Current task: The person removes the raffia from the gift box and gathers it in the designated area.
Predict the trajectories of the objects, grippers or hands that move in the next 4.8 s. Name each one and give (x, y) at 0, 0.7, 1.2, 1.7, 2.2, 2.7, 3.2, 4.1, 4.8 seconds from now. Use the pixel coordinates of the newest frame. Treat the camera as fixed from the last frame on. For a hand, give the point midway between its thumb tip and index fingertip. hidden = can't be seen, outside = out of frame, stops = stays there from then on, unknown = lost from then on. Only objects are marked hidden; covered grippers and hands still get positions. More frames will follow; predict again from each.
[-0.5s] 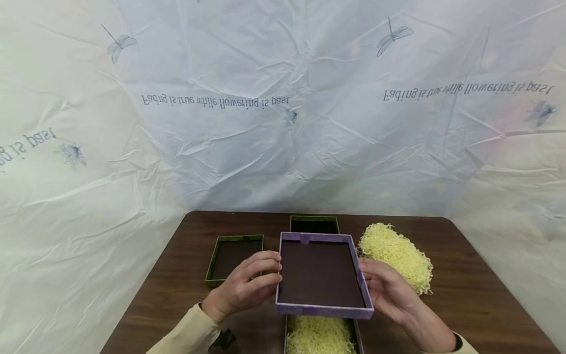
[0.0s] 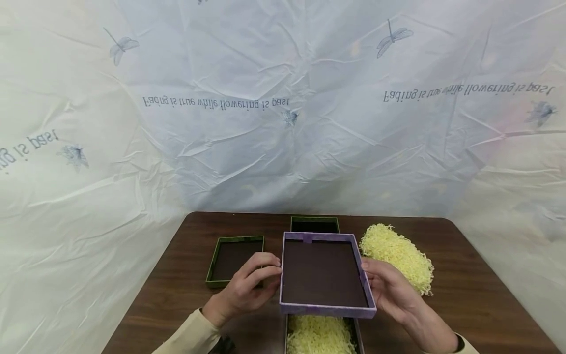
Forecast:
purple gift box lid: (325, 274) (325, 273) (324, 274) (323, 276) (322, 277) (315, 277) (305, 278) (283, 283) (270, 282)
left hand: (281, 278) (281, 263) (280, 264) (282, 267) (286, 271) (280, 271) (272, 272) (251, 275) (237, 274)
right hand: (361, 268) (362, 268) (361, 268) (361, 270) (359, 271) (351, 272) (343, 273) (319, 280) (308, 281)

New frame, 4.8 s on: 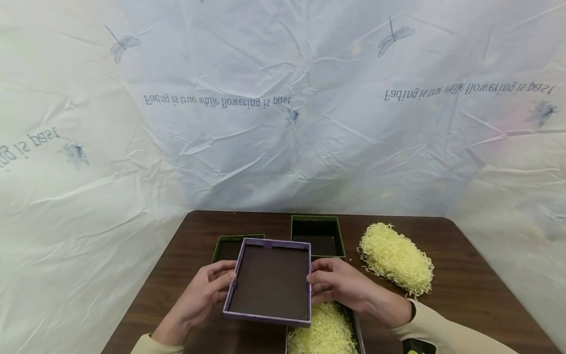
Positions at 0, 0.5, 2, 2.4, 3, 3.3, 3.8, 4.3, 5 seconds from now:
purple gift box lid: (271, 281) (260, 281) (237, 299) (232, 302) (223, 310) (223, 315) (219, 317) stops
left hand: (238, 273) (229, 275) (207, 298) (203, 305) (193, 309) (193, 312) (190, 316) stops
right hand: (309, 280) (299, 270) (274, 287) (266, 288) (258, 301) (257, 303) (251, 308) (246, 313) (246, 318)

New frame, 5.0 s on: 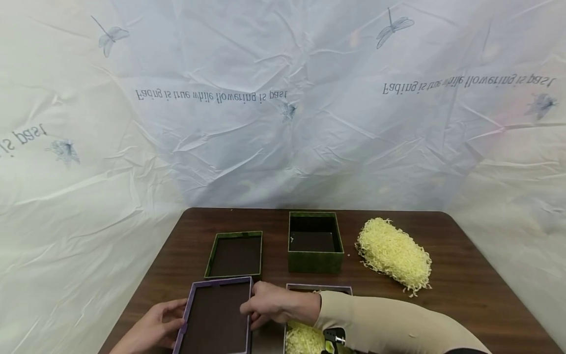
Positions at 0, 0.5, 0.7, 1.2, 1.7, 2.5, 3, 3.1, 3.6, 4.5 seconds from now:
left hand: (186, 315) (188, 317) (188, 317) (188, 316) (189, 310) (205, 295) (220, 293) (223, 292) (233, 294) (248, 299)
right hand: (244, 316) (245, 317) (245, 318) (244, 319) (250, 310) (265, 304) (282, 304) (284, 306) (296, 312) (308, 332)

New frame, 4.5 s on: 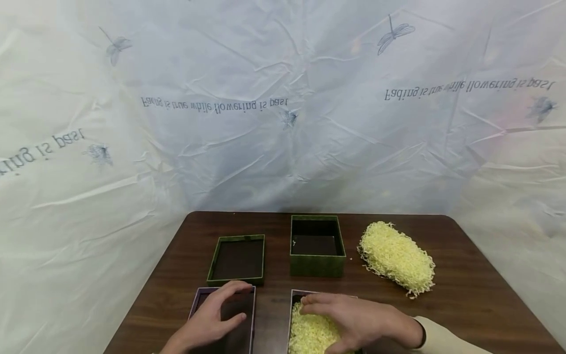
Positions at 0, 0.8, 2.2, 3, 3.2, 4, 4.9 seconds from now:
left hand: (251, 303) (272, 309) (293, 319) (292, 314) stops
right hand: (312, 336) (312, 348) (309, 352) (314, 343) (312, 336) (315, 328) (322, 315)

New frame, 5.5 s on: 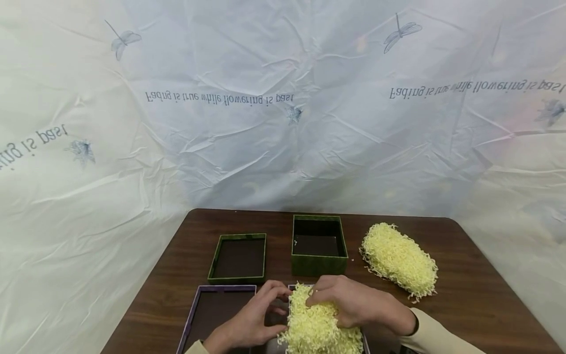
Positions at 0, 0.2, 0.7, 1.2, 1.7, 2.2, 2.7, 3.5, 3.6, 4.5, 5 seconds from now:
bunch of yellow raffia: (322, 325) (322, 322) (322, 316) (324, 309) (330, 301) (347, 299) (363, 299) (387, 303) (391, 305) (412, 314) (416, 318)
right hand: (326, 313) (327, 310) (331, 301) (339, 292) (349, 284) (369, 281) (387, 282) (413, 285) (416, 286) (441, 299) (441, 313)

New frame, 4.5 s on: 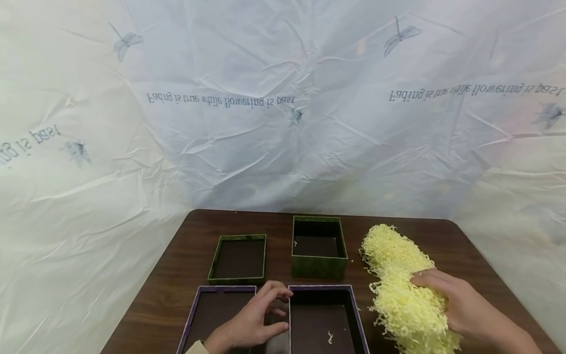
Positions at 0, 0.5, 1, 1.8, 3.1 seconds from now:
bunch of yellow raffia: (411, 315) (415, 318) (414, 324) (416, 330) hidden
right hand: (440, 300) (440, 314) (438, 327) (436, 337) unknown

